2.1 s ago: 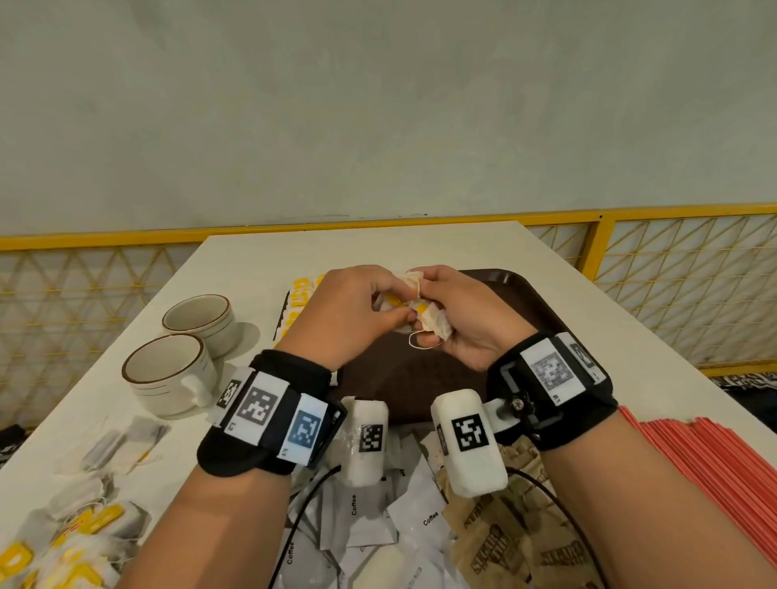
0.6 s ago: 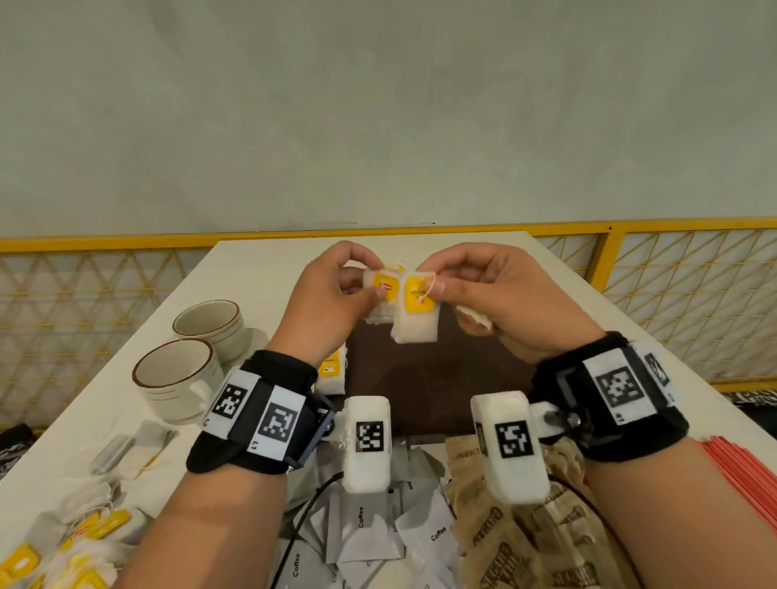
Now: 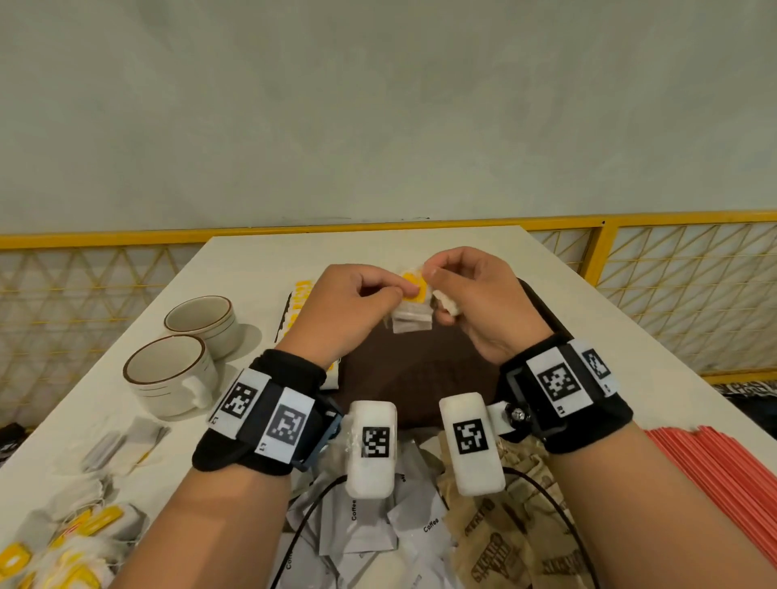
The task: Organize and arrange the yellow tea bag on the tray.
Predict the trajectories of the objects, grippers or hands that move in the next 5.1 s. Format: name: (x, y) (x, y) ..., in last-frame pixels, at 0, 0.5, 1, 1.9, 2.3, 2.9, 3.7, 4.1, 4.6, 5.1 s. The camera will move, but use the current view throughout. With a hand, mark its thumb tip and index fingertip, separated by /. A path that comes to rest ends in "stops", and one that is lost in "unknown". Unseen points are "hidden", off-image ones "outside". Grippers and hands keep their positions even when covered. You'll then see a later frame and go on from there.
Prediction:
small bunch of yellow-tagged tea bags: (410, 302) (411, 320) (394, 292) (250, 269) (273, 291) (284, 296) (294, 291) (290, 290) (235, 277) (245, 283)
tea bag with yellow tag: (415, 294) (427, 298) (408, 291) (319, 366) (300, 388) (296, 398) stops
tea bag with yellow tag: hidden hidden hidden hidden hidden hidden (311, 291) (321, 293) (338, 385) (338, 397)
left hand: (397, 289)/(421, 290) (421, 290)/(427, 301) (398, 292)/(399, 287) (243, 273)/(254, 263) (266, 293)/(273, 282) (277, 304)/(271, 293) (299, 280)/(286, 272) (286, 269)/(287, 267) (222, 258)/(226, 260) (233, 260)/(238, 262)
right hand: (427, 274)/(427, 271) (417, 273)/(430, 246) (425, 261)/(414, 281) (335, 339)/(334, 335) (323, 369)/(319, 362) (332, 324)/(329, 320) (310, 285)/(320, 274) (321, 284)/(324, 269) (333, 380)/(328, 366) (333, 419)/(328, 380)

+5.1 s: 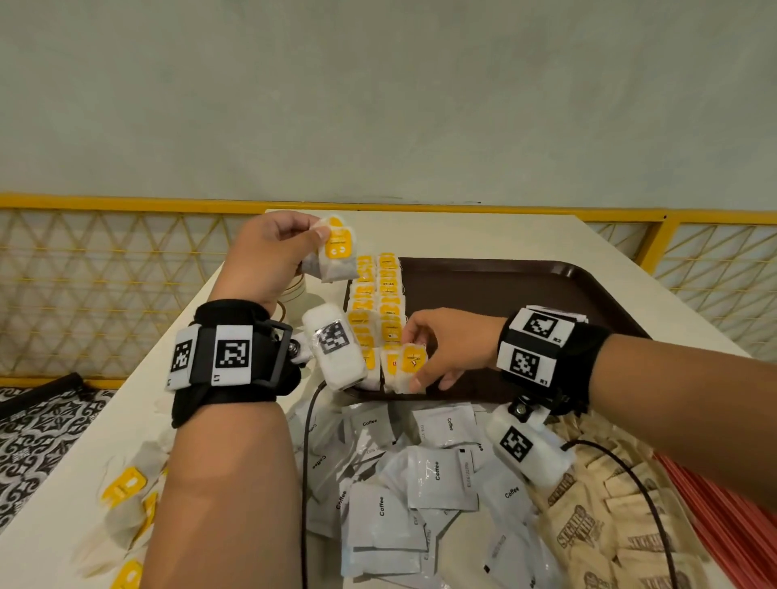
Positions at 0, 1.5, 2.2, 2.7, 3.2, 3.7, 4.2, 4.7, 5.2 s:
small bunch of yellow-tagged tea bags: (335, 249) (343, 257) (349, 260) (350, 262) (352, 264) (418, 240) (425, 242) (421, 257) (421, 261)
tea bag with yellow tag: (410, 367) (400, 365) (396, 366) stops
left hand: (326, 226)/(332, 228) (333, 234)/(338, 237) (340, 239)/(346, 241) (342, 241)/(347, 241) (343, 243)/(348, 243) (420, 225)/(417, 221) (415, 231)/(423, 228) (412, 242)/(419, 244) (410, 242)/(420, 243)
right hand: (409, 386)/(401, 350) (406, 362)/(416, 339) (405, 378)/(396, 378) (405, 374)/(395, 371) (403, 379)/(391, 376) (420, 241)/(426, 229) (431, 246)/(430, 229) (428, 258)/(422, 238) (430, 260)/(421, 235)

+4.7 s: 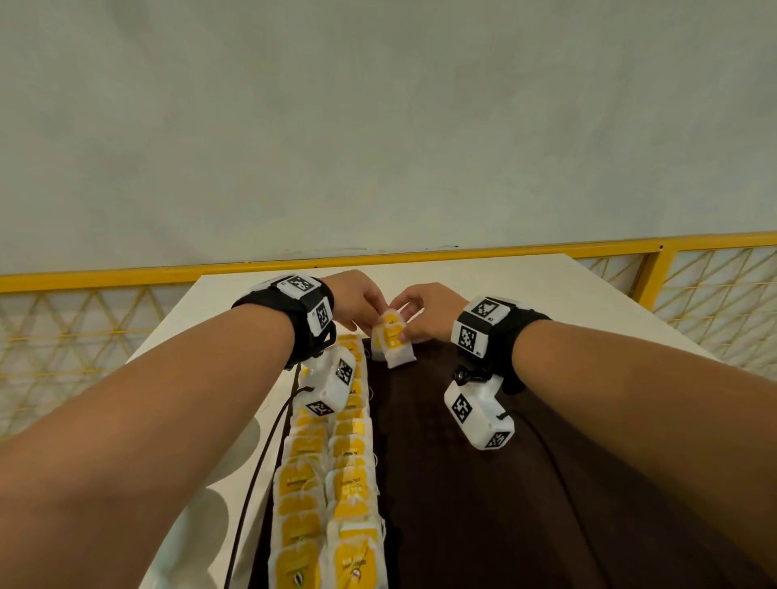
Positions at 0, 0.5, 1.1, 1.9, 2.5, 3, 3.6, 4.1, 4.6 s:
small bunch of yellow-tagged tea bags: (392, 338) (393, 345) (393, 355) (385, 354) (382, 353) (387, 353) (382, 358) stops
left hand: (379, 320)/(388, 320) (376, 319)/(389, 319) (383, 327)/(377, 326) (374, 328)/(380, 326) (369, 317)/(367, 316) (375, 335)/(369, 332) (366, 334)/(367, 329) (366, 336)/(368, 331) (370, 339)/(363, 330)
right hand: (402, 341)/(392, 311) (404, 344)/(390, 309) (405, 366)/(409, 345) (385, 364)/(393, 353) (391, 359)/(400, 346) (396, 349)/(398, 342) (400, 334)/(404, 343) (387, 353)/(388, 342) (403, 355)/(397, 341)

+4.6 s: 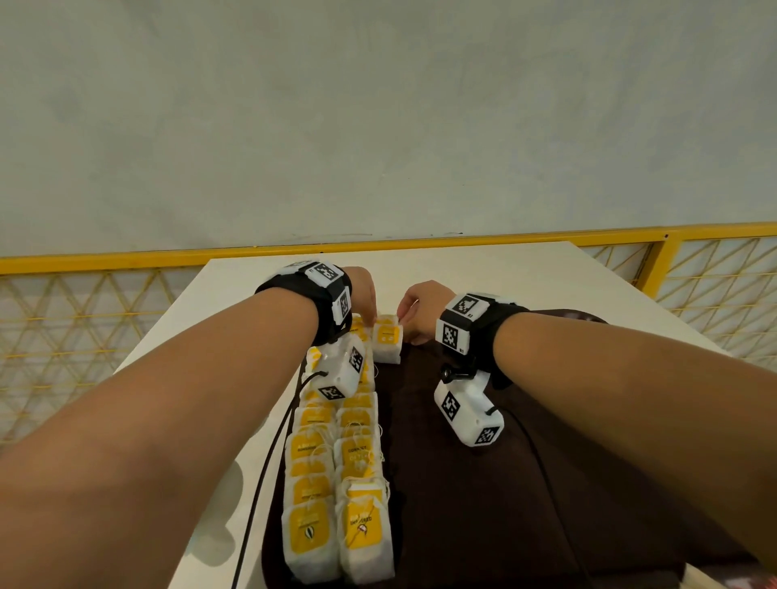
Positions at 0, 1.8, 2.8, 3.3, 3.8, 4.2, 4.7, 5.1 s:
left hand: (376, 320)/(369, 312) outside outside outside outside unknown
right hand: (407, 336)/(402, 322) outside outside outside outside/(122, 559) outside outside outside

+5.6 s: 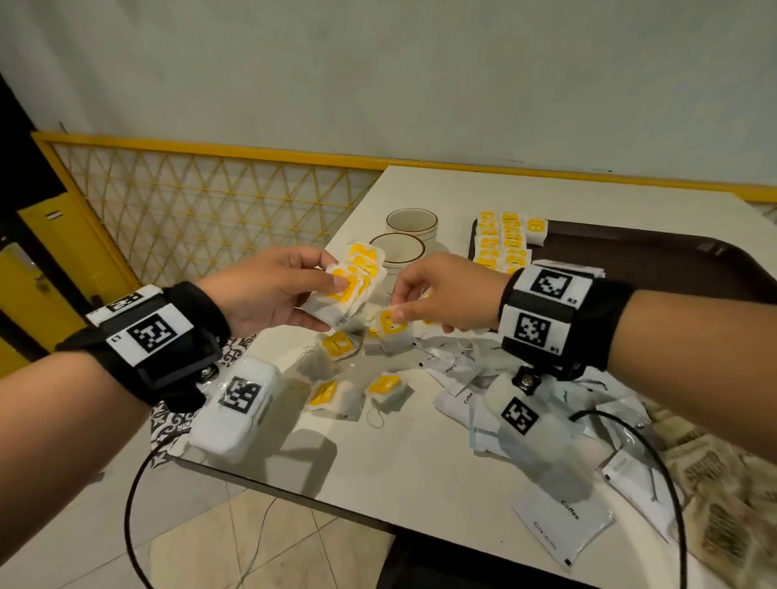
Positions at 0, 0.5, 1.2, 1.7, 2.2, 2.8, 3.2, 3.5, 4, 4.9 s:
fanned stack of yellow-tagged tea bags: (350, 283) (346, 285) (349, 292) (351, 296) (353, 301) (351, 304) (352, 309) (341, 301) (322, 304) (613, 208)
tea bag with yellow tag: (391, 327) (394, 388) (389, 400) (383, 393) (383, 404) (400, 415) (408, 410) (379, 399) (357, 424) hidden
left hand: (346, 290)/(347, 280) (345, 294)/(344, 284) (348, 307)/(346, 293) (349, 307)/(346, 296) (351, 311)/(350, 302) (350, 310)/(347, 305) (352, 311)/(353, 307) (345, 315)/(336, 302) (319, 315)/(319, 304) (607, 206)/(626, 208)
right hand: (386, 313)/(393, 310) (379, 384)/(379, 363) (360, 383)/(365, 376) (372, 377)/(377, 371) (373, 404)/(357, 376) (395, 421)/(395, 397) (397, 409)/(384, 386) (359, 386)/(357, 380) (331, 412)/(325, 388) (622, 220)/(614, 200)

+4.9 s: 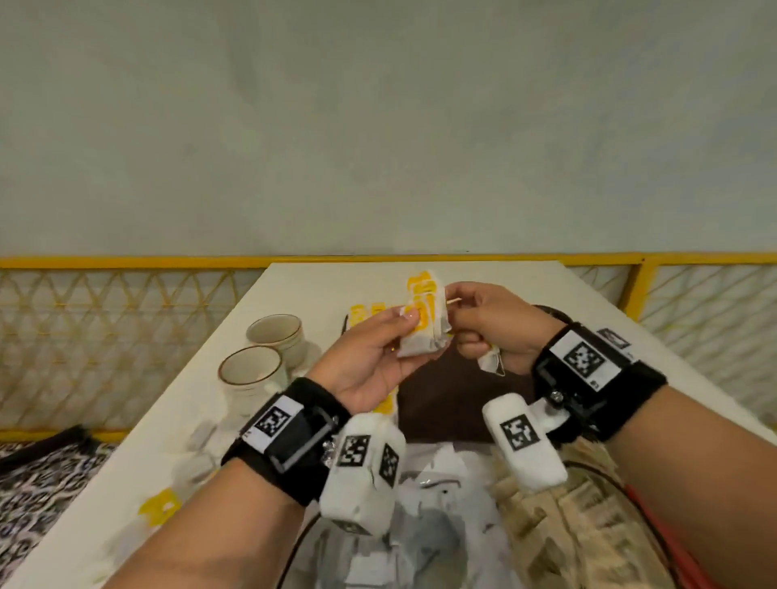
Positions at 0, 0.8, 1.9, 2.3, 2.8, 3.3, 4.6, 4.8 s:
fanned stack of yellow-tagged tea bags: (424, 315) (451, 319) (430, 297) (404, 295) (364, 305) stops
tea bag with yellow tag: hidden hidden (457, 314) (467, 318) (417, 324) (413, 332) (410, 332) (408, 339)
left hand: (417, 314)/(436, 313) (450, 314)/(453, 315) (439, 297)/(453, 290) (408, 293)/(414, 295) (361, 304)/(363, 306) stops
right hand: (442, 319)/(431, 303) (468, 302)/(468, 299) (460, 306)/(462, 299) (471, 303)/(468, 303) (415, 312)/(418, 311) (419, 338)/(426, 337) (407, 329)/(413, 323) (405, 334)/(412, 326)

